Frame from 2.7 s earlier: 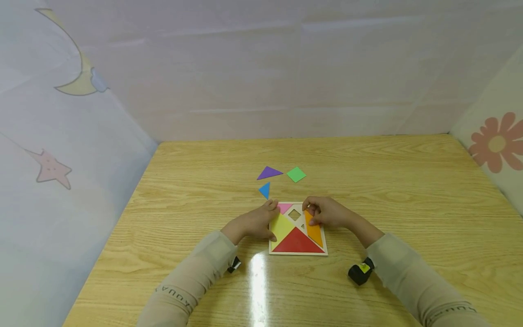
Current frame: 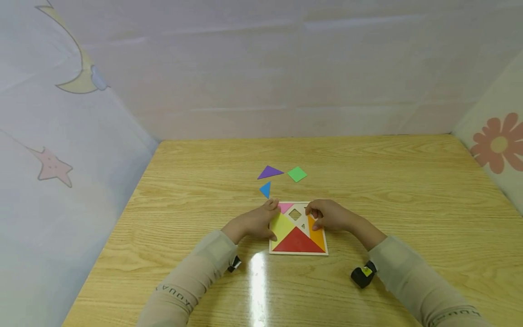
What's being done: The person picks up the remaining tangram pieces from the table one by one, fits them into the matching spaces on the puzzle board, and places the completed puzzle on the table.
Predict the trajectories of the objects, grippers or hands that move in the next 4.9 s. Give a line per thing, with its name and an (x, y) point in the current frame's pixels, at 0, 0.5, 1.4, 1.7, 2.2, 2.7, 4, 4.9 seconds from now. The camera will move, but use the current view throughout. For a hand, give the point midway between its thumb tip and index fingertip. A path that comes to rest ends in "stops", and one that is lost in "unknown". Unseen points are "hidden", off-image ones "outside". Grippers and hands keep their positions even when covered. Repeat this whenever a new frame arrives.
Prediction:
right hand: (315, 223) (317, 223) (316, 221) (317, 219) (317, 214) (316, 204) (313, 190) (309, 186)

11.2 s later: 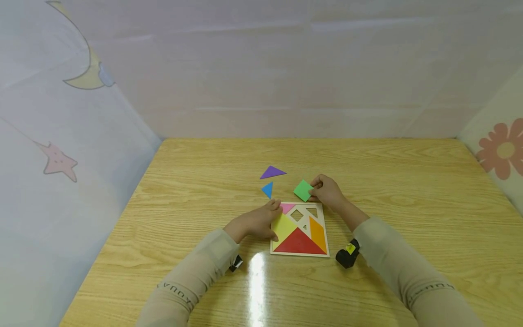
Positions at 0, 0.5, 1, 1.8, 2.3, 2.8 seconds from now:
green square tangram piece: (304, 191) (303, 193) (303, 196) (303, 201) (302, 203) (300, 205)
right hand: (316, 190) (314, 192) (313, 194) (313, 199) (311, 200) (308, 201)

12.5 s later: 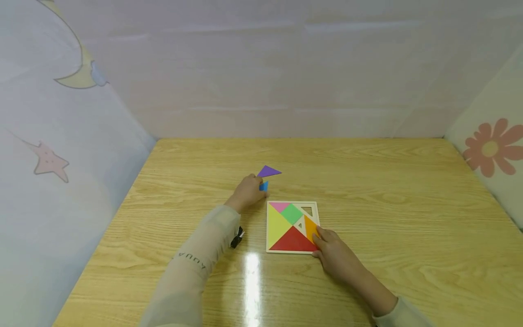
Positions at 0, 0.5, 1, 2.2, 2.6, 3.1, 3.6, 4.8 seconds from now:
small blue triangle tangram piece: (264, 188) (265, 188) (266, 188) (263, 190) (268, 192) (271, 199) (277, 203) (289, 215)
left hand: (271, 190) (271, 192) (270, 193) (271, 189) (276, 190) (280, 194) (285, 198) (298, 207)

